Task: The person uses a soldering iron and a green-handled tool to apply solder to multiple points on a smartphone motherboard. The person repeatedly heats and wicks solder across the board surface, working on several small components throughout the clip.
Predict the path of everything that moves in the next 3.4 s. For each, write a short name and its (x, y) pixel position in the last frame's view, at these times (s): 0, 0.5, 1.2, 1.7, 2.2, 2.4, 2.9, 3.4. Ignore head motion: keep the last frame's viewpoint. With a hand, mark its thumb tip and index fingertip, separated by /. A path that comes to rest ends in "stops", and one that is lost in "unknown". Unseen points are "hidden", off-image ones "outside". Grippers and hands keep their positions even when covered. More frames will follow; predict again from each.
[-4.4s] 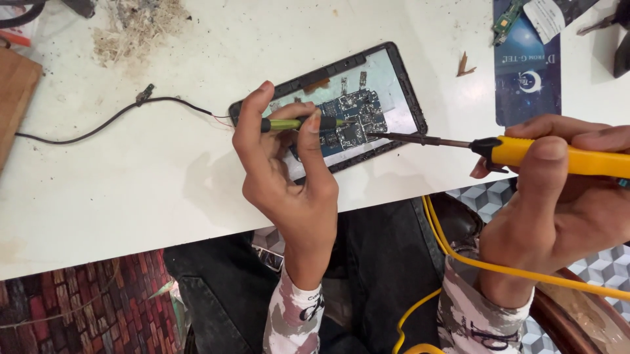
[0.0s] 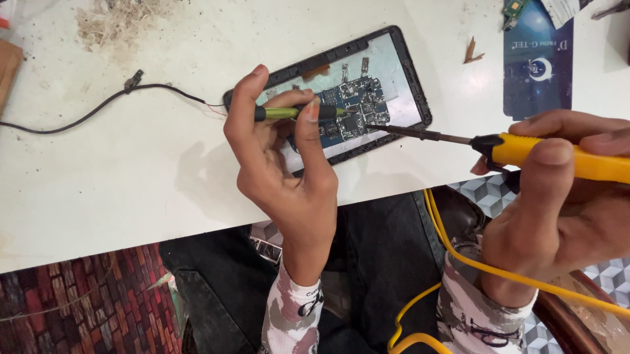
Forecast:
yellow soldering iron: hidden hidden (508, 233) (523, 267) (508, 232) (524, 234) (535, 245) (522, 275)
green-handled screwdriver: (293, 113) (279, 169) (295, 195) (296, 221) (285, 193) (301, 195) (314, 203) (307, 238)
left hand: (308, 116)/(264, 92) (294, 163)/(251, 145) (314, 199)/(275, 180) (300, 219)/(259, 201) (300, 192)/(256, 174) (312, 181)/(269, 162) (321, 197)/(280, 181) (322, 230)/(281, 216)

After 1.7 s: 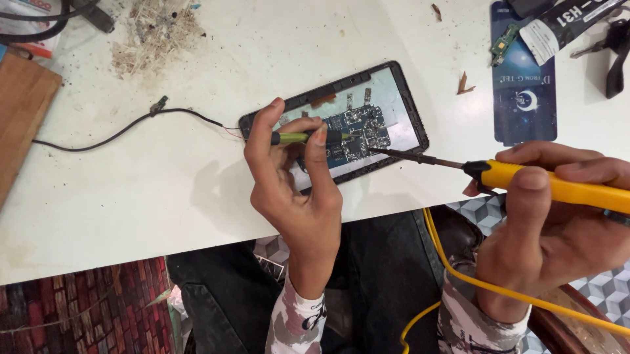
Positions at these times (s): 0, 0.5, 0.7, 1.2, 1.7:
yellow soldering iron: (500, 174) (487, 148) (501, 150) (511, 159) (501, 189)
green-handled screwdriver: (304, 138) (295, 113) (309, 116) (320, 125) (313, 154)
left hand: (307, 138)/(273, 114) (308, 116)/(272, 92) (319, 106)/(283, 82) (326, 123)/(292, 100) (326, 150)/(292, 129)
right hand: (520, 181)/(547, 185) (518, 155)/(545, 157) (531, 143)/(557, 146) (534, 160)/(559, 166) (537, 193)/(561, 199)

